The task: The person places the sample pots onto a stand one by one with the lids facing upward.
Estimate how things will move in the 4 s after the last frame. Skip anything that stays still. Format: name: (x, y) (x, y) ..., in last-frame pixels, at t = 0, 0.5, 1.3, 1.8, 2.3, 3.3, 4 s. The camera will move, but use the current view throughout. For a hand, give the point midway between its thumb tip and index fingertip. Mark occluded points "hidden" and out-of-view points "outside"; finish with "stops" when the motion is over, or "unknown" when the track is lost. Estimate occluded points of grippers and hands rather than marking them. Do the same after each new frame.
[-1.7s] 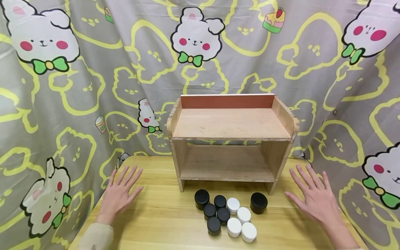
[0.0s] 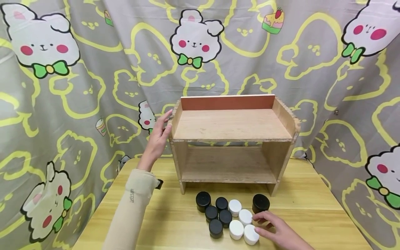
white sample pot: (251, 235) (251, 235) (251, 234) (253, 232) (254, 226) (255, 207) (257, 185)
right hand: (256, 226) (253, 234) (251, 236) (253, 234) (254, 227) (256, 208) (257, 186)

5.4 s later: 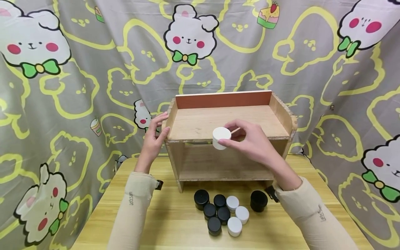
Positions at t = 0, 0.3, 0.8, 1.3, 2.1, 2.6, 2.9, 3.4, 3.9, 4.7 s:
white sample pot: (221, 138) (212, 127) (201, 113) (193, 105) (190, 104) (190, 106) stops
right hand: (222, 137) (212, 125) (200, 110) (192, 102) (189, 100) (189, 102) (189, 104) (189, 105) (189, 105) (193, 103)

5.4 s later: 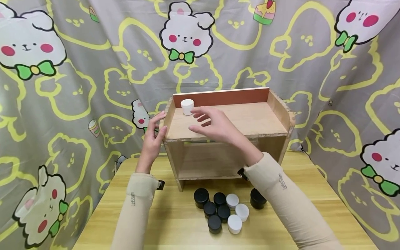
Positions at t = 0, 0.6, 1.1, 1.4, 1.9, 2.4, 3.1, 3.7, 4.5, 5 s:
white sample pot: (242, 212) (242, 212) (242, 212) (242, 212) (242, 212) (242, 212) (242, 212) (242, 212) (244, 208) (242, 204)
right hand: (189, 119) (204, 151) (223, 173) (233, 182) (244, 203) (244, 210) (241, 213) (240, 214) (242, 209) (240, 205)

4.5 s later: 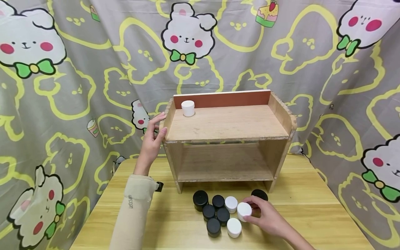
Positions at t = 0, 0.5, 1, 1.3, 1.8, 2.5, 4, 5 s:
white sample pot: (244, 211) (242, 207) (239, 200) (236, 195) (232, 180) (227, 162) (200, 127) (190, 118)
right hand: (243, 213) (241, 208) (236, 200) (235, 195) (231, 179) (226, 161) (198, 123) (188, 113)

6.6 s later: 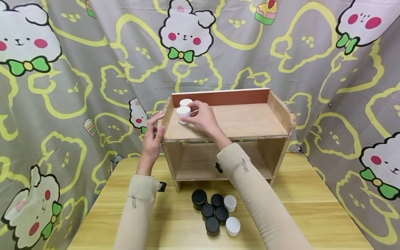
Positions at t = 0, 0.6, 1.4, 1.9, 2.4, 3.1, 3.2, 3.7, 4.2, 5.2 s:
right hand: (184, 113) (185, 113) (185, 113) (188, 111) (197, 125) (217, 174) (221, 178) (231, 189) (230, 198) (228, 205)

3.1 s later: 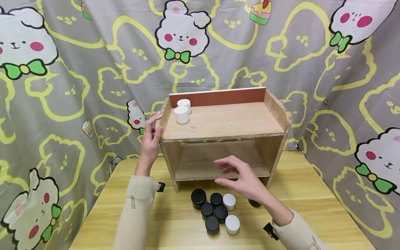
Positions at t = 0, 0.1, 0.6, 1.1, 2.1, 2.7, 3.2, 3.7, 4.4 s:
white sample pot: (229, 202) (229, 202) (229, 202) (229, 202) (229, 200) (230, 195) (228, 193) (227, 188) (226, 183)
right hand: (215, 173) (219, 176) (230, 188) (228, 197) (227, 204) (228, 198) (227, 195) (226, 191) (224, 185)

